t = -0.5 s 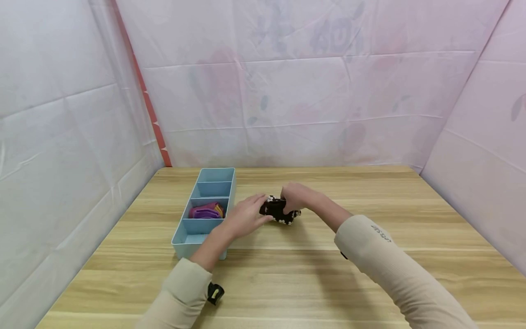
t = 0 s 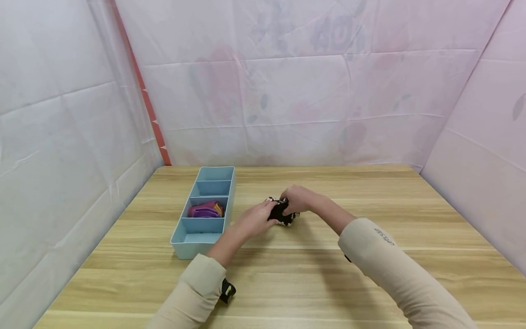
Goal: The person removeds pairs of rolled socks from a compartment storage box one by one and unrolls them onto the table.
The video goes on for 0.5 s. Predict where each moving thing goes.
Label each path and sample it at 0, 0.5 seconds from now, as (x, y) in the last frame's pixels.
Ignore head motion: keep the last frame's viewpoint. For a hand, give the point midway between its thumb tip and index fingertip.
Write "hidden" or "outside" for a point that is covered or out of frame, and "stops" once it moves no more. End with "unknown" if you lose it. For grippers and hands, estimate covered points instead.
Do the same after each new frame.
brown sock with white flowers: (280, 211) (280, 222)

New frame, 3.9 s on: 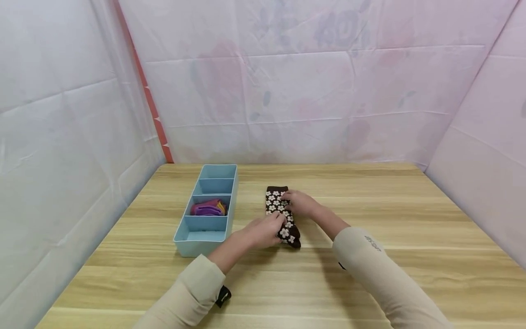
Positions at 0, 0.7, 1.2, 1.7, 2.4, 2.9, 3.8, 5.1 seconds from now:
brown sock with white flowers: (282, 211) (279, 212) (274, 212) (270, 215) (269, 219) (269, 221) (270, 223) (300, 219)
left hand: (288, 235) (286, 243) (279, 248) (272, 257) (268, 259) (266, 262) (261, 242) (295, 239)
right hand: (288, 205) (287, 213) (282, 208) (278, 205) (278, 204) (278, 203) (280, 200) (312, 194)

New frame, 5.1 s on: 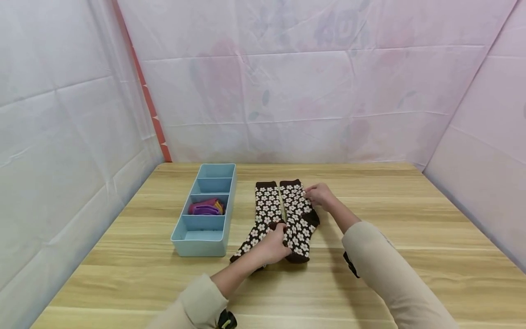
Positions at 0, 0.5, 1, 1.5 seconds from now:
left hand: (293, 239) (294, 246) (278, 243) (248, 212)
right hand: (310, 194) (312, 196) (300, 204) (266, 194)

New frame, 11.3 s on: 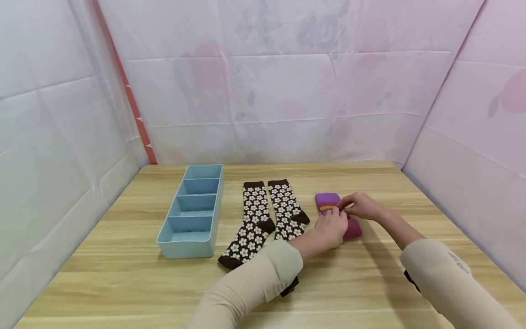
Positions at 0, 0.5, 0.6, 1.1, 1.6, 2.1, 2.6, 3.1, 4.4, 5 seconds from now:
left hand: (349, 227) (356, 235) (358, 236) (361, 239) (359, 248) (363, 251) (372, 254) (367, 253) (339, 231) unknown
right hand: (347, 211) (342, 212) (341, 211) (337, 205) (339, 216) (338, 212) (336, 205) (336, 203) stops

